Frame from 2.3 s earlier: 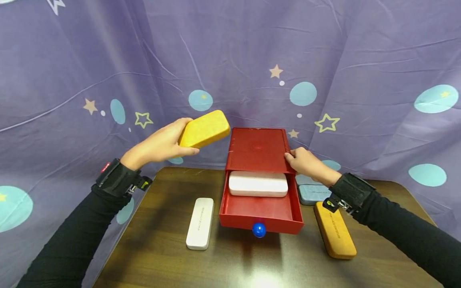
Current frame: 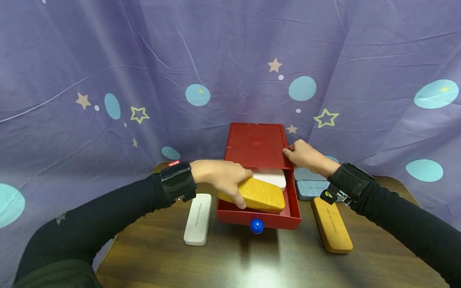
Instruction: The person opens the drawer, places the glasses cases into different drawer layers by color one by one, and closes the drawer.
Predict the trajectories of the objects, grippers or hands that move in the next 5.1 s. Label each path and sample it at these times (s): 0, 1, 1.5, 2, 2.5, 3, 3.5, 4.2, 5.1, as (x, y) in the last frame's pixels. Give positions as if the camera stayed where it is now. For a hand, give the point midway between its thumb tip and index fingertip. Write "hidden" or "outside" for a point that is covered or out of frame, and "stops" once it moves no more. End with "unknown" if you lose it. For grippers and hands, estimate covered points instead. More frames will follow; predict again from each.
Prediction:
left hand: (252, 194) (253, 198) (251, 200) (252, 202) (255, 201) (254, 204) (251, 203) (249, 206) (254, 189)

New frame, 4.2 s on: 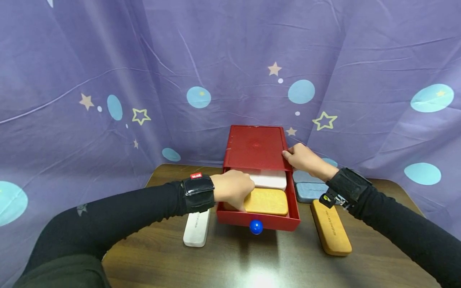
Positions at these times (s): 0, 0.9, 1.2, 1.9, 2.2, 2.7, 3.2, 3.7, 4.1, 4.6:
plain yellow glasses case: (256, 201) (256, 200) (256, 200) (256, 200) (256, 200) (256, 200) (256, 200) (258, 196) (257, 188) (256, 178)
red drawer with blue knob: (257, 214) (257, 214) (257, 214) (257, 214) (257, 214) (258, 214) (258, 213) (260, 209) (259, 200) (258, 188)
left hand: (248, 207) (253, 190) (269, 183) (281, 234) (273, 246) (261, 244) (262, 243) (265, 237) (265, 225) (264, 209)

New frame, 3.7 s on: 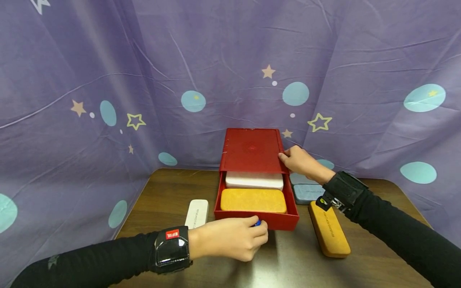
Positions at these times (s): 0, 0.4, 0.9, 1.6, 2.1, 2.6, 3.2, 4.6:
plain yellow glasses case: (254, 200) (253, 192) (252, 181) hidden hidden hidden hidden hidden
red drawer with blue knob: (256, 213) (255, 204) (254, 192) (253, 181) stops
left hand: (261, 241) (261, 229) (260, 212) (258, 199) (259, 195) (258, 193) (262, 196) (257, 207)

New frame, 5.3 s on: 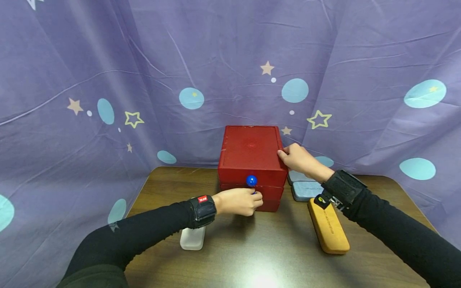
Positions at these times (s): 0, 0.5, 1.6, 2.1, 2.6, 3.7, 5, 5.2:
red drawer with blue knob: (253, 194) (253, 194) (252, 200) (253, 207) (253, 211) (252, 215) stops
left hand: (256, 204) (257, 205) (259, 225) (259, 239) (259, 248) (258, 261) (273, 222) (265, 190)

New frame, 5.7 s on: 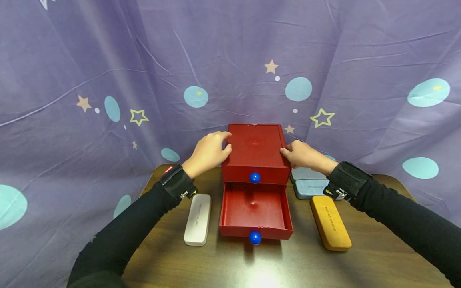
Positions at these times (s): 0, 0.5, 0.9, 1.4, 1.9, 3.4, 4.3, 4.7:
yellow glasses case with lettering: (331, 223) (331, 223) (331, 223) (331, 223) (331, 223) (332, 224) (328, 186) (306, 173)
left hand: (235, 140) (229, 148) (231, 150) stops
right hand: (287, 156) (287, 156) (291, 149) (314, 168) (329, 204) (333, 222) (330, 182) (308, 173)

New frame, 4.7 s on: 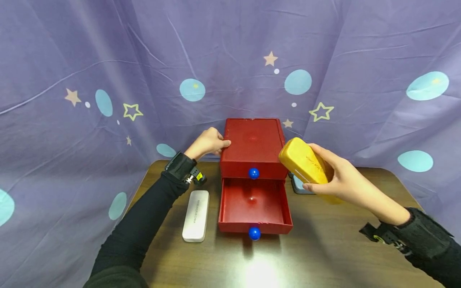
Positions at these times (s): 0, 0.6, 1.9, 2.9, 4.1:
yellow glasses case with lettering: (309, 169) (276, 175) (259, 198) (255, 202) (252, 196)
right hand: (309, 168) (278, 177) (257, 200) (252, 203) (250, 199)

